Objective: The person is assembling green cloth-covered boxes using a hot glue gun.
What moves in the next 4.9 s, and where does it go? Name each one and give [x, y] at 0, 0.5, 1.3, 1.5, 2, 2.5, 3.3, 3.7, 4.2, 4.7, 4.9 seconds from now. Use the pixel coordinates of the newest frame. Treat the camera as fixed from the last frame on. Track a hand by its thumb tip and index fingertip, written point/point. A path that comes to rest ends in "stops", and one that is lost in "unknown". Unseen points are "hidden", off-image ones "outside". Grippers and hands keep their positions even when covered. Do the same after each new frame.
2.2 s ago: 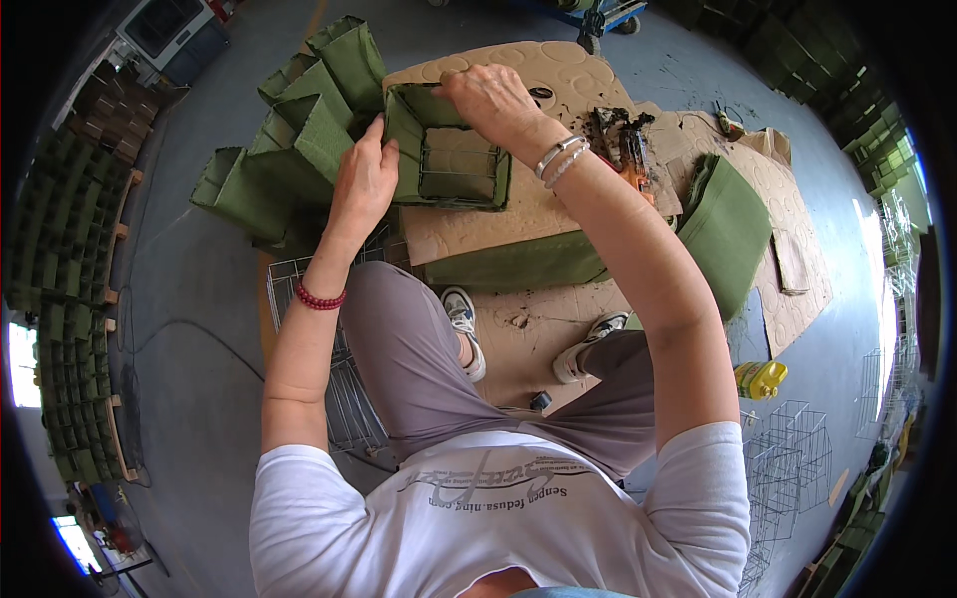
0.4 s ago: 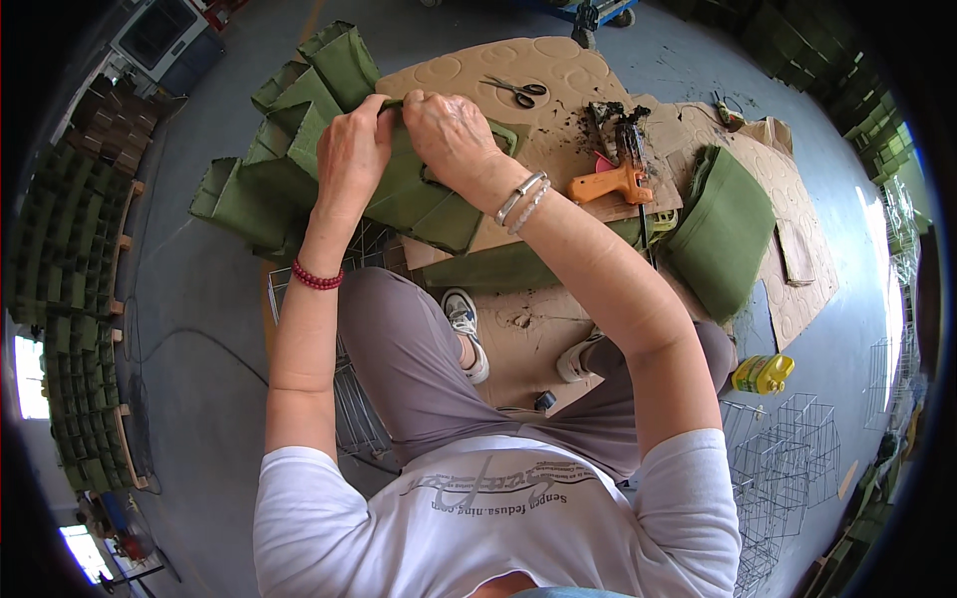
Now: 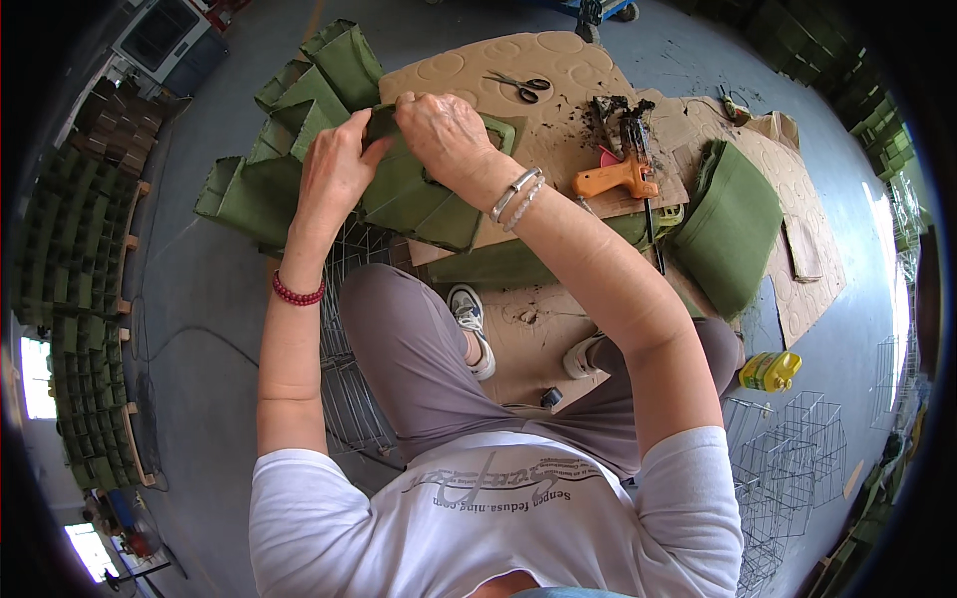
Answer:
green cloth-covered box: [434, 179] [429, 184] [421, 181] [421, 179] [428, 168] [456, 153] [478, 162] [474, 127] [440, 110] [448, 128] [452, 129]
left hand: [381, 134]/[369, 129] [369, 142]/[355, 146] [360, 143]/[348, 151] [360, 138]/[345, 153] [358, 132]/[356, 135] [379, 161]/[376, 156] [395, 195]/[398, 174] [415, 181]/[421, 171] [393, 118]/[395, 107] [422, 128]/[411, 126] [424, 131]/[415, 129]
right hand: [411, 127]/[416, 122] [404, 134]/[406, 134] [426, 124]/[437, 119] [425, 126]/[431, 107] [478, 115]/[495, 80] [466, 97]/[451, 62] [468, 103]/[475, 77] [465, 74]/[473, 42] [476, 135]/[459, 116] [480, 115]/[475, 108] [463, 123]/[458, 117]

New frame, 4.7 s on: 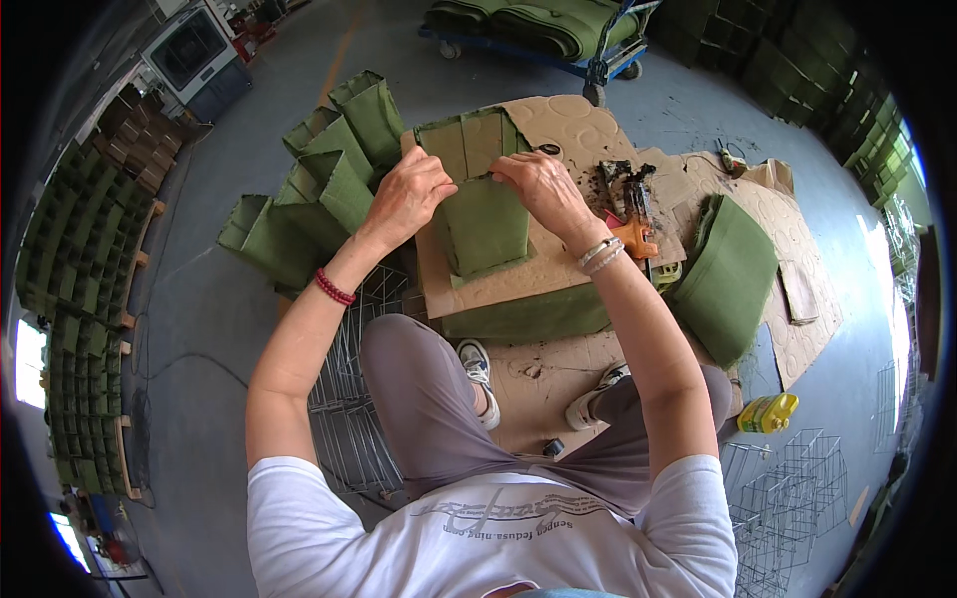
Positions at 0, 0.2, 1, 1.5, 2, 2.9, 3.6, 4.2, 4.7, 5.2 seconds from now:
green cloth-covered box: [476, 191] [479, 192] [469, 197] [472, 196] [466, 195] [474, 204] [483, 214] [465, 217] [474, 218] [473, 215]
left hand: [452, 189]/[442, 186] [454, 192]/[446, 189] [444, 194]/[442, 186] [452, 203]/[447, 199] [448, 196]/[445, 191] [408, 156]/[411, 142] [417, 156]/[447, 153] [423, 162]/[426, 156] [422, 170]/[415, 165] [423, 193]/[410, 193]
right hand: [505, 181]/[500, 173] [490, 188]/[486, 182] [471, 185]/[474, 178] [501, 191]/[497, 187] [494, 189]/[485, 174] [517, 214]/[508, 203] [502, 252]/[512, 241] [469, 255]/[464, 225] [508, 235]/[505, 199] [539, 196]/[538, 165]

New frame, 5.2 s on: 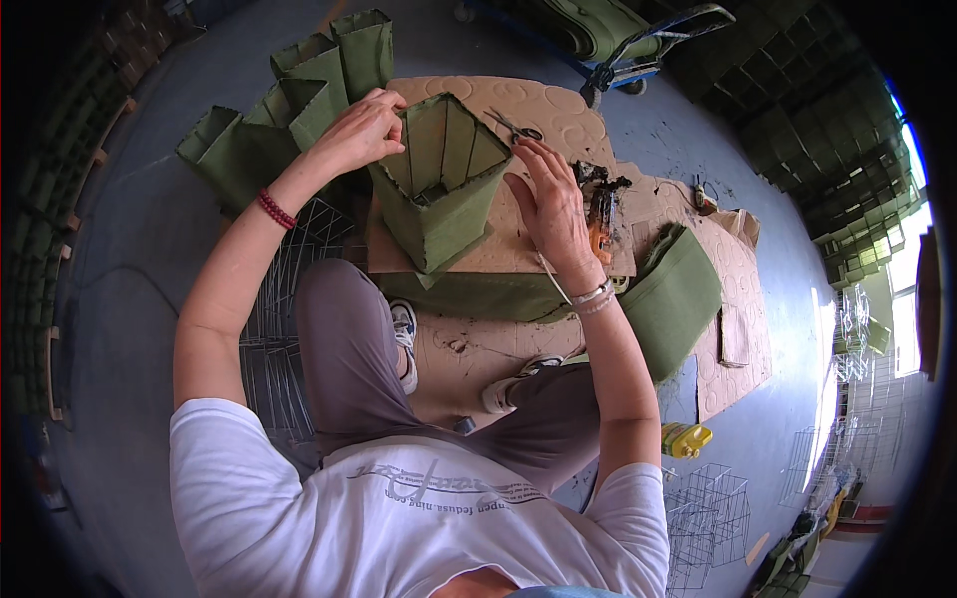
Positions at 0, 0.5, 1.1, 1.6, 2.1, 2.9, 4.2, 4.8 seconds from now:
black-handled scissors: [517, 130] [517, 130] [509, 123] [526, 154] [556, 76] [430, 78] [438, 63] [428, 111]
left hand: [395, 145]/[383, 142] [403, 134]/[396, 131] [407, 151]/[406, 147] [414, 136]/[411, 138] [422, 145]/[429, 137] [425, 142]/[434, 141] [419, 127]/[427, 129] [424, 109]/[422, 113]
right hand: [513, 178]/[521, 148] [543, 150]/[545, 141] [524, 147]/[527, 142] [539, 174]/[545, 163] [599, 105]/[570, 101] [478, 113]/[518, 134] [466, 101]/[508, 113] [412, 153]/[471, 195]

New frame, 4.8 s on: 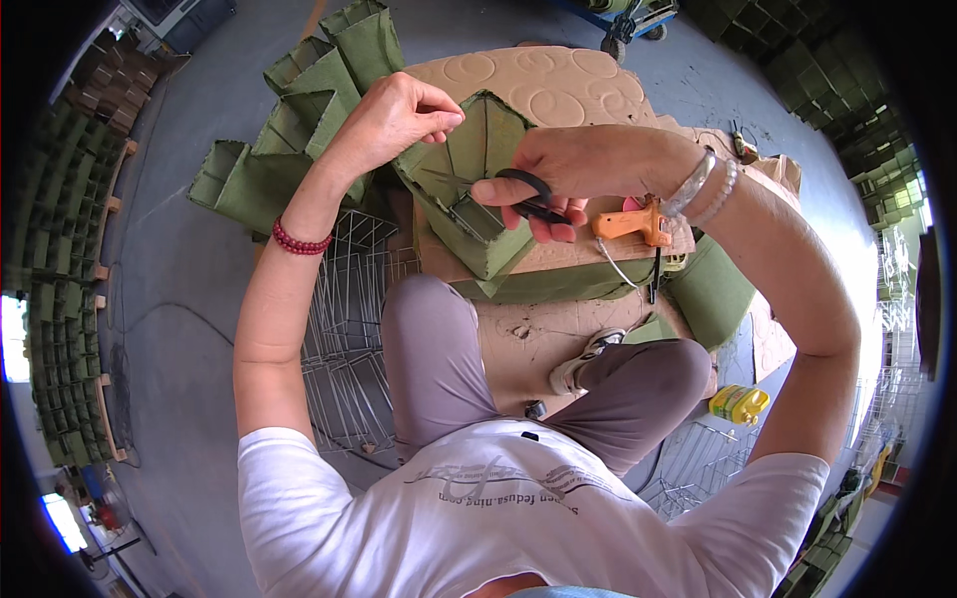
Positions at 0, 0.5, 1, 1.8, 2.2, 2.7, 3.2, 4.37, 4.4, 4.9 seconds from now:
green cloth-covered box: [476, 194] [474, 202] [480, 212] [488, 182] [488, 182] [481, 190] [488, 196] [484, 189] [484, 188] [495, 174]
black-handled scissors: [501, 191] [471, 176] [462, 186] [611, 113] [547, 127] hidden hidden hidden hidden hidden
left hand: [459, 117]/[456, 119] [468, 130]/[466, 135] [471, 132]/[467, 139] [323, 184]/[316, 172] [447, 114]/[435, 112] [449, 134]/[443, 125] [427, 143]/[411, 144] [508, 235]/[488, 235] [507, 238]/[488, 239] [519, 232]/[500, 230]
right hand: [467, 197]/[537, 226] [428, 171]/[476, 205] [413, 186]/[468, 212] [604, 131]/[604, 130] [556, 137]/[553, 131] [515, 123]/[521, 122] [534, 129]/[538, 134] [508, 233]/[517, 220] [508, 233]/[515, 220] [550, 205]/[542, 187]

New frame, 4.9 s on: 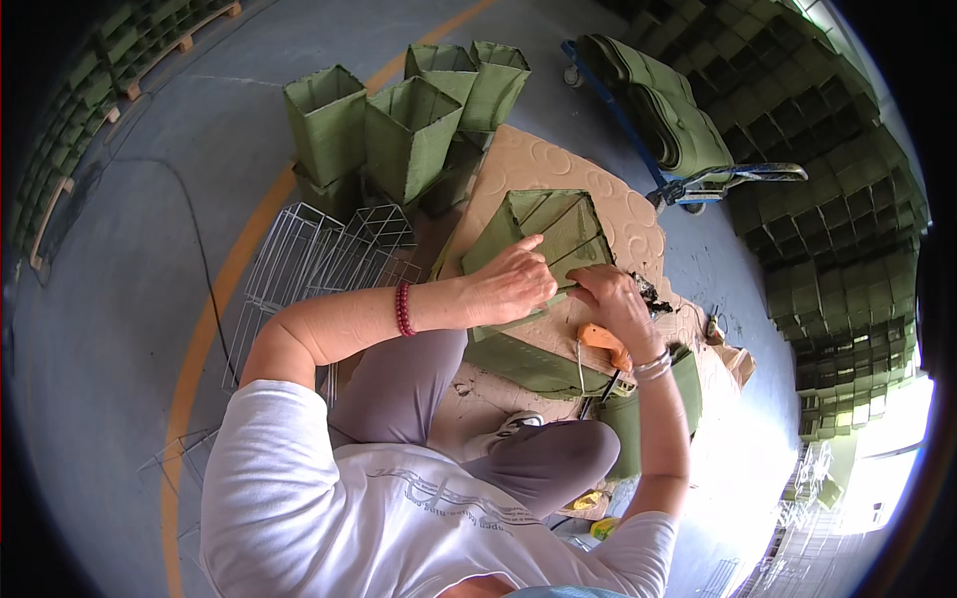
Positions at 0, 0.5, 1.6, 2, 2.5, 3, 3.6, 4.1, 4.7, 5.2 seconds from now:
green cloth-covered box: [541, 251] [573, 205] [565, 148] stops
pair of green cloth-covered boxes: [471, 81] [471, 81] [471, 81] [471, 81] [471, 81] [464, 87] [477, 85] [524, 68] [550, 80] hidden
left hand: [541, 301]/[531, 292] [585, 183]/[574, 162] [587, 117]/[571, 116] [504, 73]/[497, 59] [492, 80]/[484, 74] [461, 65]/[467, 68] [467, 51]/[477, 47] [519, 37]/[522, 36] [548, 102]/[542, 100] [519, 132]/[519, 130]
right hand: [572, 294]/[575, 278] [628, 205]/[632, 185] [514, 317]/[521, 289] [512, 319]/[519, 290] [514, 325]/[520, 295] [515, 326]/[519, 296] [513, 326]/[519, 296] [512, 329]/[517, 300] [506, 338]/[510, 310] [509, 329]/[510, 307]

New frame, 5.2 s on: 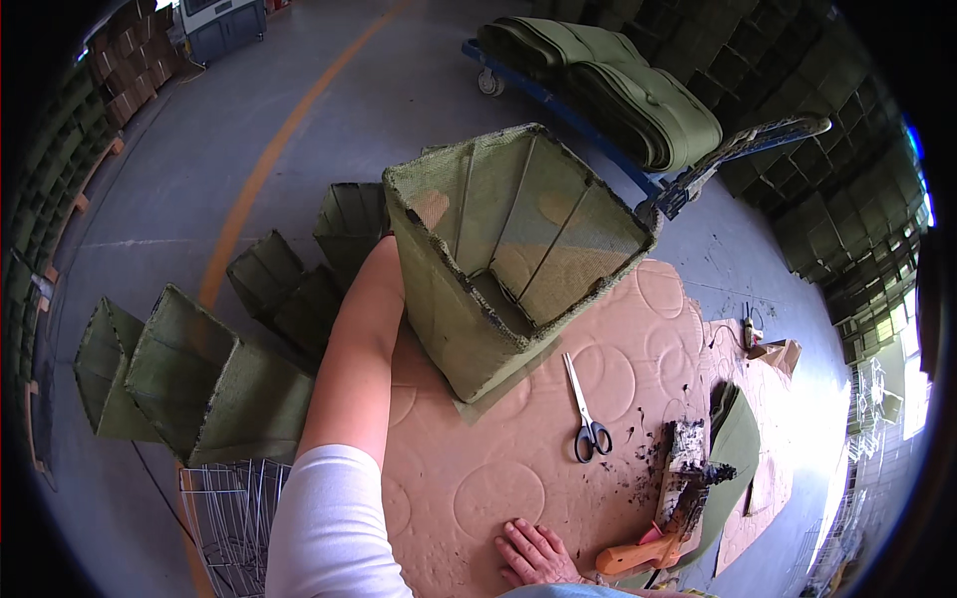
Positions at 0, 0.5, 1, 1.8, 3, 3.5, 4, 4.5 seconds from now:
green cloth-covered box: [511, 257] [511, 257] [442, 126] [327, 186] [194, 593] [194, 593] hidden hidden
left hand: [445, 203]/[444, 198] [502, 120]/[490, 146] [356, 72]/[348, 79] [279, 154]/[277, 157] unknown

